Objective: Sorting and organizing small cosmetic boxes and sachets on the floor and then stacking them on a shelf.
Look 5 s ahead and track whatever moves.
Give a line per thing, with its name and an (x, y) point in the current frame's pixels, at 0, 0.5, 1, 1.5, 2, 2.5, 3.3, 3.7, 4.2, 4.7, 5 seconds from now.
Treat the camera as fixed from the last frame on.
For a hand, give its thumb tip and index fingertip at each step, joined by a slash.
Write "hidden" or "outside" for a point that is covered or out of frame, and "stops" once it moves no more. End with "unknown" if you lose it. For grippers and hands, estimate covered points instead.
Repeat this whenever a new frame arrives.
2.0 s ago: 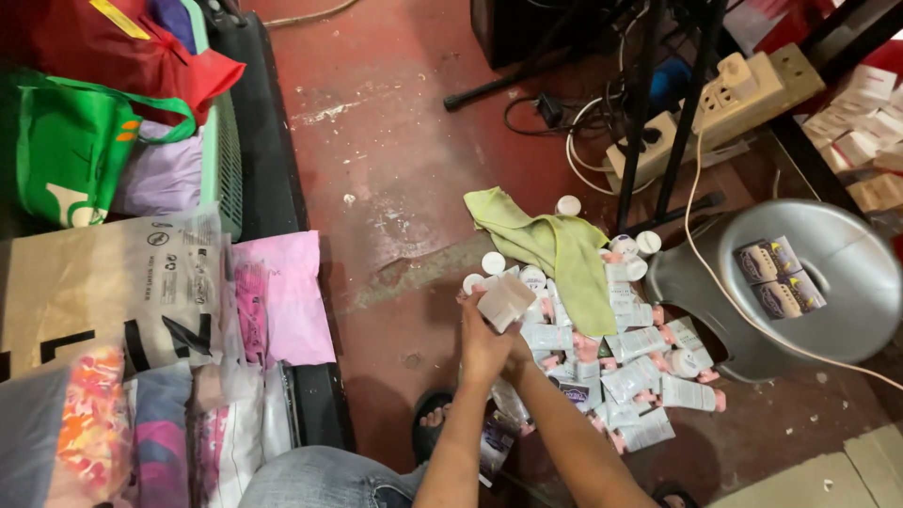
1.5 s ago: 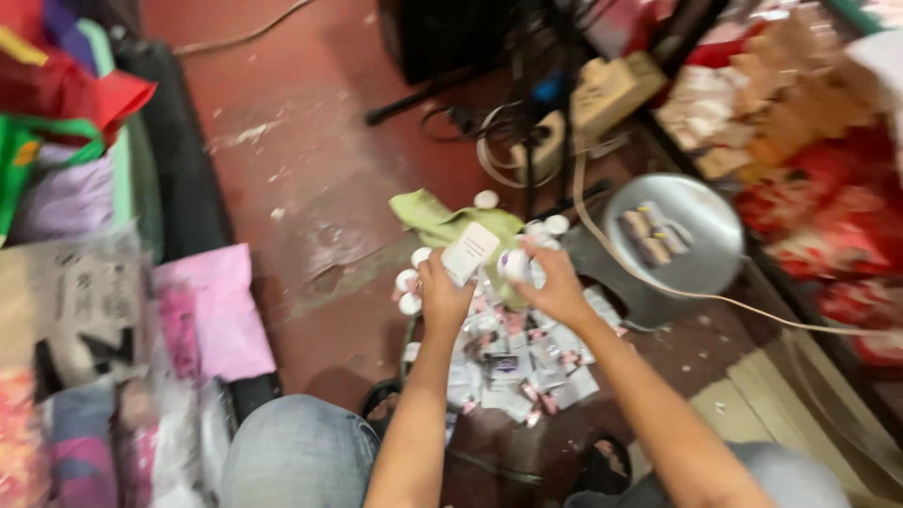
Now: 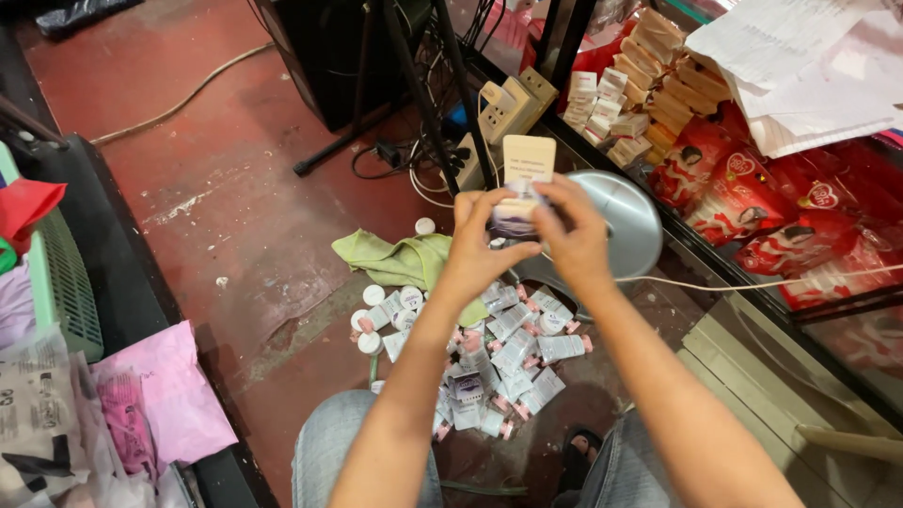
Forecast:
purple and white cream box: (518, 212) (533, 223) (514, 223) (515, 225) (504, 220) (510, 211) outside outside outside outside outside
left hand: (542, 251)/(513, 194) (536, 258)/(519, 203) (518, 228)/(510, 212) (517, 228)/(511, 205) (509, 220)/(505, 189) (515, 228)/(500, 208) unknown
right hand: (532, 210)/(532, 189) (554, 206)/(539, 208) (542, 210)/(576, 144) (541, 201)/(532, 190) (535, 218)/(514, 192) (517, 238)/(518, 212) outside outside outside outside outside

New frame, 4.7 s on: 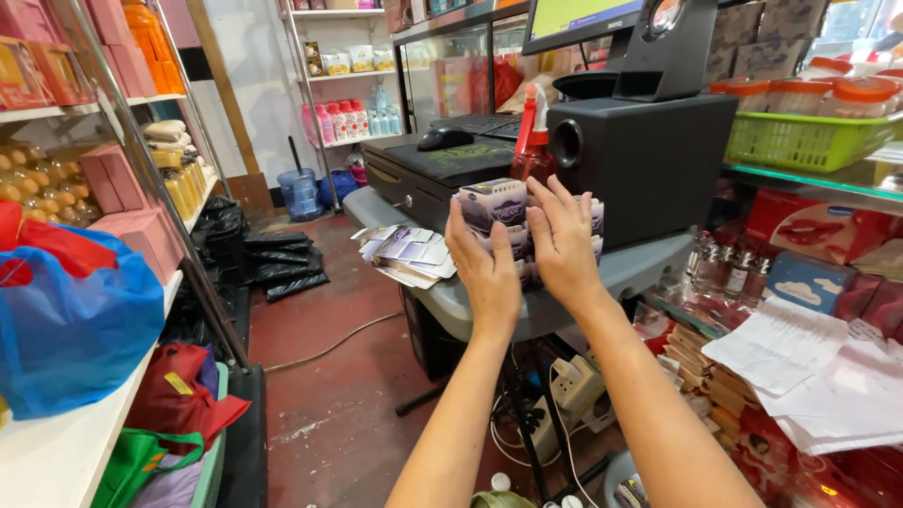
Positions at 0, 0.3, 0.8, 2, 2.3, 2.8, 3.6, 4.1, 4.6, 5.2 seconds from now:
purple and white cream box: hidden (635, 494) (635, 494) (643, 490) (640, 488) (637, 485) (549, 142) (540, 171) (530, 172) (533, 186)
purple and white cream box: hidden hidden outside outside outside (666, 503) (584, 192) (568, 206) stops
left hand: (502, 227)/(458, 202) (488, 228)/(453, 201) (512, 235)/(476, 200) (643, 504)/(637, 474) (617, 507)/(635, 467) outside/(645, 483) (562, 155)/(533, 116) (548, 176)/(515, 143) (537, 174)/(499, 134) (548, 161)/(510, 143)
right hand: (532, 209)/(525, 178) (538, 214)/(530, 183) (518, 214)/(515, 178) outside/(668, 485) outside/(661, 491) outside/(665, 484) (602, 191)/(603, 178) (582, 193)/(578, 188) (593, 184)/(586, 183) (555, 198)/(546, 166)

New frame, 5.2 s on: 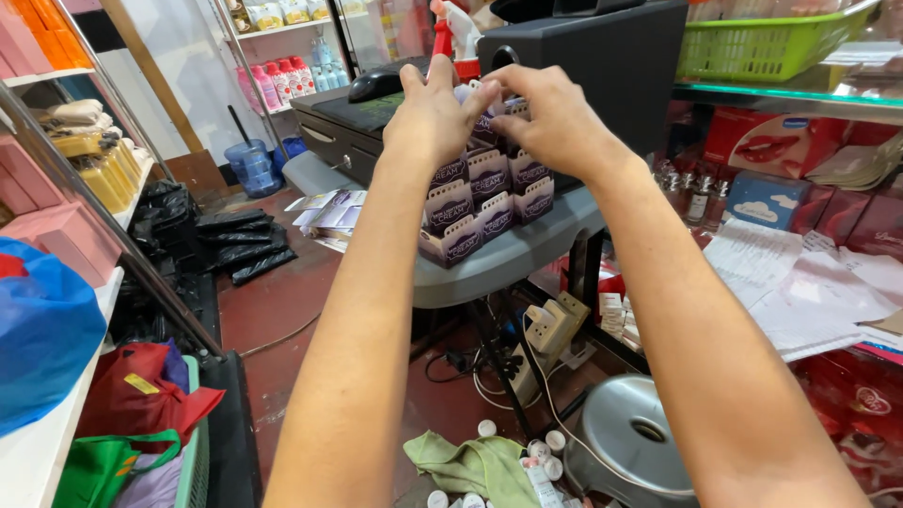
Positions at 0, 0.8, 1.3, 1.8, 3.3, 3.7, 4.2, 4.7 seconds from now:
purple and white cream box: (478, 113) (483, 142) (475, 136) hidden hidden hidden hidden hidden
purple and white cream box: outside outside outside outside (537, 503) outside outside (520, 462)
small white cream jar: hidden hidden hidden hidden hidden outside outside (523, 457)
left hand: (492, 82)/(448, 66) (501, 71)/(457, 86) (475, 63)/(441, 82) (494, 380)/(498, 364) outside/(524, 453) outside/(513, 454) outside/(520, 481) (538, 492)/(492, 412)
right hand: (503, 125)/(489, 87) (499, 126)/(488, 112) (513, 124)/(497, 93) (522, 331)/(515, 321) outside/(626, 506) outside/(627, 502) outside/(605, 502) (523, 468)/(527, 443)

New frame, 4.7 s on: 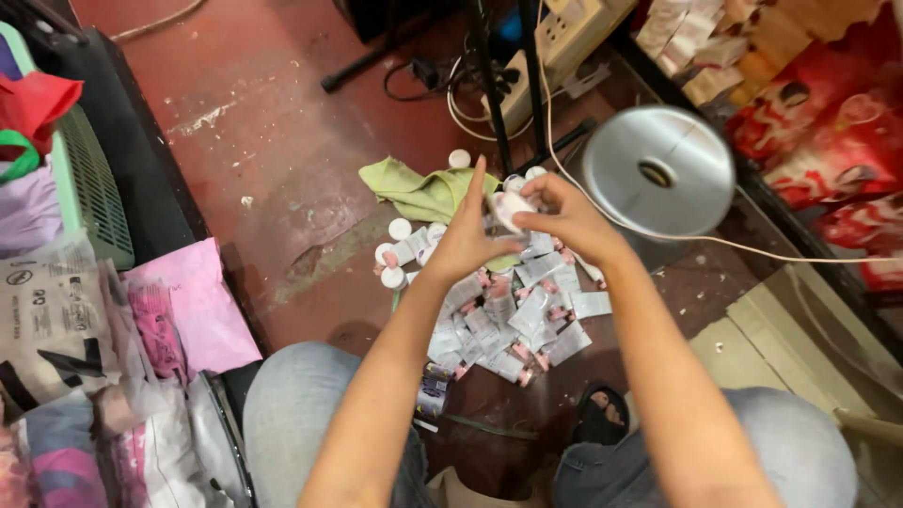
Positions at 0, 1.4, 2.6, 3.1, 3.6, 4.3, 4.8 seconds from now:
purple and white cream box: (505, 214) (532, 184) (537, 204) (536, 196) (537, 197) (546, 184) (583, 172)
small white cream jar: (514, 210) (533, 185) hidden hidden hidden hidden hidden
left hand: (526, 249)/(481, 152) (531, 189)/(524, 159) (549, 224)/(545, 156) (540, 203)/(535, 155) (546, 201)/(541, 167) (545, 184)/(543, 166) (510, 238)/(508, 195)
right hand: (511, 223)/(519, 195) (543, 176)/(555, 153) (567, 182)/(544, 179) (574, 179)/(553, 167) (559, 192)/(553, 172) (566, 180)/(560, 174) (571, 195)/(586, 149)

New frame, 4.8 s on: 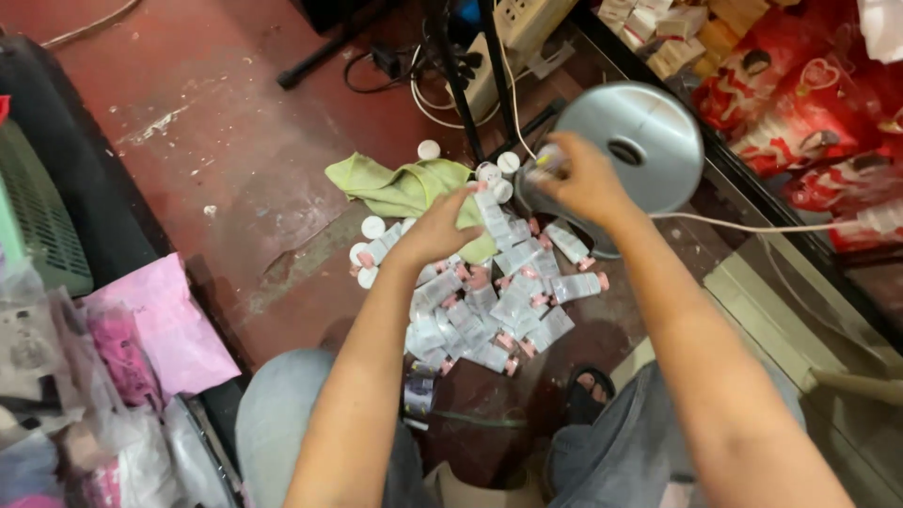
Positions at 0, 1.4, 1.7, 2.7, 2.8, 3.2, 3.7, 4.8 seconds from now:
purple and white cream box: (547, 164) (600, 156) stops
purple and white cream box: (418, 394) (359, 260) (344, 250) (482, 187) (479, 183) (494, 152) (487, 159) (467, 187)
small white cream jar: hidden hidden hidden (486, 182) (487, 180) (488, 168) (489, 153) hidden
left hand: (479, 234)/(475, 191) (337, 264)/(362, 266) (320, 260)/(349, 263) (449, 151)/(480, 186) (424, 143)/(480, 182) (511, 177)/(455, 117) (453, 145)/(473, 130) (473, 182)/(487, 140)
right hand: (537, 187)/(549, 140) (408, 254)/(396, 240) (412, 249)/(414, 234) (484, 244)/(486, 200) (486, 220)/(488, 196) (485, 184)/(517, 146) (473, 208)/(501, 138) (494, 210)/(481, 198)

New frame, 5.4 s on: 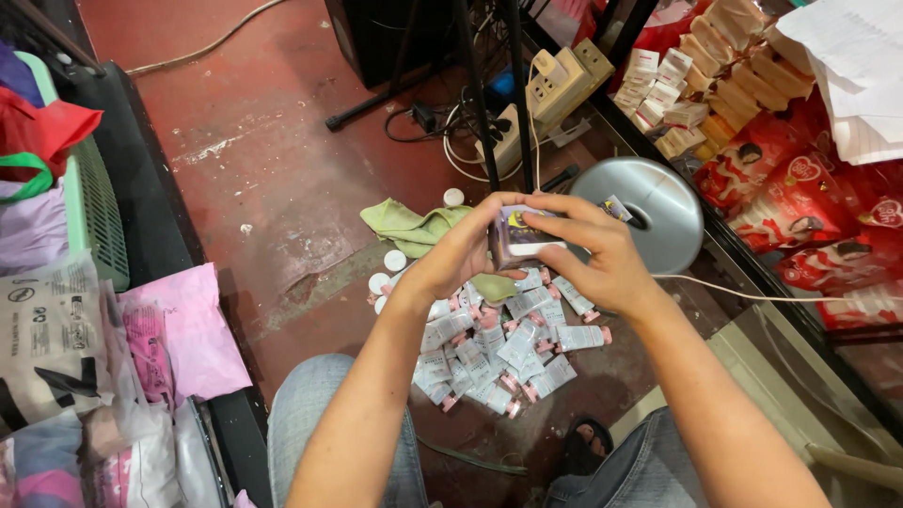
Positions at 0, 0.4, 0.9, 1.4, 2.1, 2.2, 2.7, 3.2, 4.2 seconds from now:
purple and white cream box: (526, 236) (521, 253) (518, 253) (519, 258) (521, 225) (523, 219) (563, 222) (634, 247) (633, 238)
left hand: (499, 200)/(531, 196) (506, 198)/(533, 216) (515, 209)/(525, 217) (520, 227)/(527, 223) (537, 241)/(527, 187) (539, 238)/(536, 189) (562, 207)/(562, 205) (524, 232)/(517, 223) (435, 313)/(413, 287)
right hand: (539, 249)/(527, 220) (539, 241)/(524, 225) (544, 252)/(537, 231) (547, 243)/(538, 239) (532, 257)/(536, 241) (529, 248)/(535, 239) (568, 221)/(571, 203) (640, 237)/(657, 237) (480, 268)/(490, 249)

